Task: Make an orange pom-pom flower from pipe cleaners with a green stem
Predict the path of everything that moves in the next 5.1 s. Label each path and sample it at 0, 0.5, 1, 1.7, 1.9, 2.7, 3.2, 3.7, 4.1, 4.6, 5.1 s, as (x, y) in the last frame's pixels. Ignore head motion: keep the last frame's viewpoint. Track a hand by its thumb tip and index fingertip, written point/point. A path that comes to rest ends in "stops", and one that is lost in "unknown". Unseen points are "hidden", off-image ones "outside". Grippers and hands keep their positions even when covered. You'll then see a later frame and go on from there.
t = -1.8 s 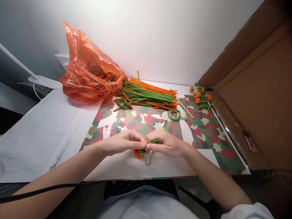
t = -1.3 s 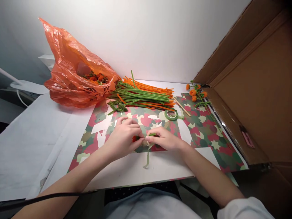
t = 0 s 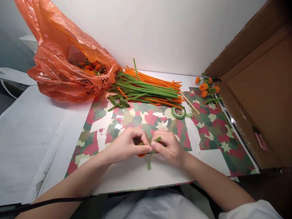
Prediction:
orange pom-pom flower with green stem: (141, 155) (147, 161) (140, 145) (140, 156) (138, 141) (144, 159) (140, 156) (142, 158) (140, 143) (144, 157) (140, 143)
left hand: (154, 149)/(146, 151) (155, 150)/(152, 158) (152, 150)/(144, 152) (153, 149)/(149, 154) (151, 141)/(149, 147) (154, 151)/(151, 156) (152, 148)/(145, 151) (155, 148)/(150, 155) (151, 141)/(147, 149) (156, 144)/(154, 154) (150, 139)/(146, 145)
right hand: (152, 143)/(157, 151) (155, 145)/(158, 156) (155, 142)/(157, 153) (155, 142)/(158, 152) (154, 139)/(156, 150) (156, 143)/(159, 154) (154, 142)/(157, 152) (155, 143)/(157, 153) (155, 138)/(157, 148) (155, 141)/(156, 153) (155, 136)/(158, 148)

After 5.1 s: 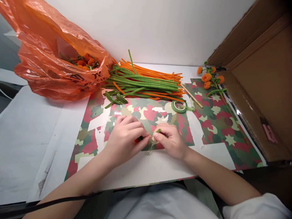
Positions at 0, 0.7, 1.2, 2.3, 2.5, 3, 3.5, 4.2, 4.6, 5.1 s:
orange pom-pom flower with green stem: (138, 140) (140, 161) (138, 161) (140, 157) (139, 151) (136, 137) (141, 160) (134, 158) (136, 162) (137, 156)
left hand: (149, 135)/(146, 142) (154, 150)/(151, 159) (153, 151)/(146, 152) (155, 148)/(153, 153) (154, 142)/(151, 147) (151, 140)/(147, 144) (154, 150)/(150, 155) (150, 149)/(144, 153) (154, 149)/(148, 160) (152, 147)/(147, 151)
right hand: (154, 133)/(158, 144) (153, 145)/(156, 156) (153, 142)/(163, 151) (155, 143)/(159, 153) (155, 137)/(159, 147) (153, 136)/(159, 147) (153, 143)/(159, 153) (152, 143)/(159, 152) (154, 146)/(157, 155) (154, 142)/(160, 149)

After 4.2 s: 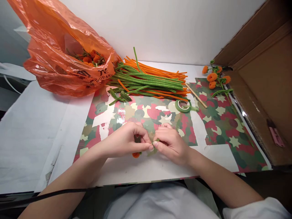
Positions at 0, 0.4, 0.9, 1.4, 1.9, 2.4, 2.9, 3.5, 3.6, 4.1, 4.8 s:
orange pom-pom flower with green stem: (137, 155) (139, 158) (140, 153) (143, 154) (139, 155) (142, 150) (140, 153) (138, 132) (140, 135) (137, 154) (139, 153)
left hand: (154, 147)/(147, 151) (157, 147)/(151, 157) (155, 145)/(150, 148) (157, 145)/(155, 150) (157, 149)/(151, 151) (155, 142)/(150, 145) (158, 146)/(156, 151) (155, 138)/(150, 141) (156, 142)/(151, 143) (157, 145)/(151, 148) (156, 142)/(152, 148)
right hand: (155, 141)/(162, 150) (158, 144)/(160, 153) (158, 140)/(163, 148) (159, 139)/(161, 149) (158, 141)/(161, 150) (158, 136)/(160, 146) (160, 140)/(161, 148) (158, 135)/(159, 143) (158, 135)/(159, 144) (156, 139)/(159, 148) (159, 139)/(162, 148)

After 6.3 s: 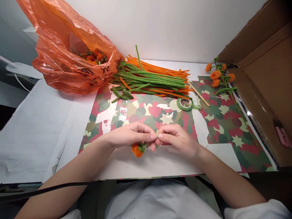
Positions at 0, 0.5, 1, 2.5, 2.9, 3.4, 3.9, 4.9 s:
orange pom-pom flower with green stem: (139, 150) (140, 145) (138, 144) (131, 155) (137, 147) (136, 150) (141, 132) (136, 155)
left hand: (158, 137)/(156, 148) (156, 135)/(153, 139) (156, 134)/(152, 142) (154, 148)/(150, 150) (153, 138)/(148, 141) (156, 139)/(151, 147) (154, 134)/(151, 139) (152, 146)/(149, 149)
right hand: (158, 137)/(161, 146) (158, 132)/(160, 141) (157, 133)/(160, 143) (155, 143)/(159, 151) (155, 135)/(157, 142) (157, 137)/(159, 146) (155, 133)/(157, 141) (155, 140)/(158, 146)

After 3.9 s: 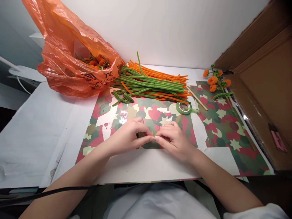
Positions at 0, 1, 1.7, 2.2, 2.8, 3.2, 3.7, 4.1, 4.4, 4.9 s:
orange pom-pom flower with green stem: (141, 136) (136, 158) (142, 135) (136, 160) (142, 135) (143, 136) (135, 156) (140, 136) (140, 135) (135, 154)
left hand: (154, 137)/(151, 143) (152, 150)/(148, 153) (151, 136)/(145, 140) (153, 145)/(152, 152) (151, 136)/(146, 140) (154, 136)/(150, 138) (155, 145)/(152, 150) (151, 138)/(147, 143) (152, 137)/(148, 141) (155, 139)/(151, 146)
right hand: (155, 137)/(157, 144) (155, 143)/(157, 150) (156, 136)/(159, 145) (156, 142)/(158, 151) (155, 136)/(158, 144) (157, 134)/(161, 145) (157, 140)/(159, 149) (154, 137)/(157, 145) (156, 134)/(157, 142) (158, 135)/(158, 143)

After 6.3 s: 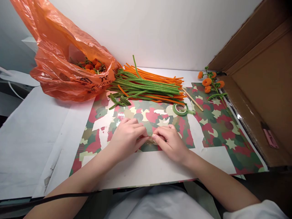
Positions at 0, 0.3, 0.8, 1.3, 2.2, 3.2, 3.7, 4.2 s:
orange pom-pom flower with green stem: (138, 144) (139, 139) (134, 155) (133, 157) (133, 161) (135, 152) (134, 153) (137, 153)
left hand: (149, 134)/(142, 140) (153, 139)/(147, 143) (154, 146)/(153, 158) (152, 147)/(146, 151) (156, 146)/(148, 153) (150, 136)/(143, 141) (150, 136)/(143, 142) (151, 136)/(147, 143)
right hand: (154, 135)/(157, 143) (155, 134)/(159, 143) (158, 143)/(157, 150) (155, 141)/(156, 147) (155, 141)/(156, 148) (151, 139)/(154, 140) (152, 136)/(156, 142) (154, 134)/(157, 142)

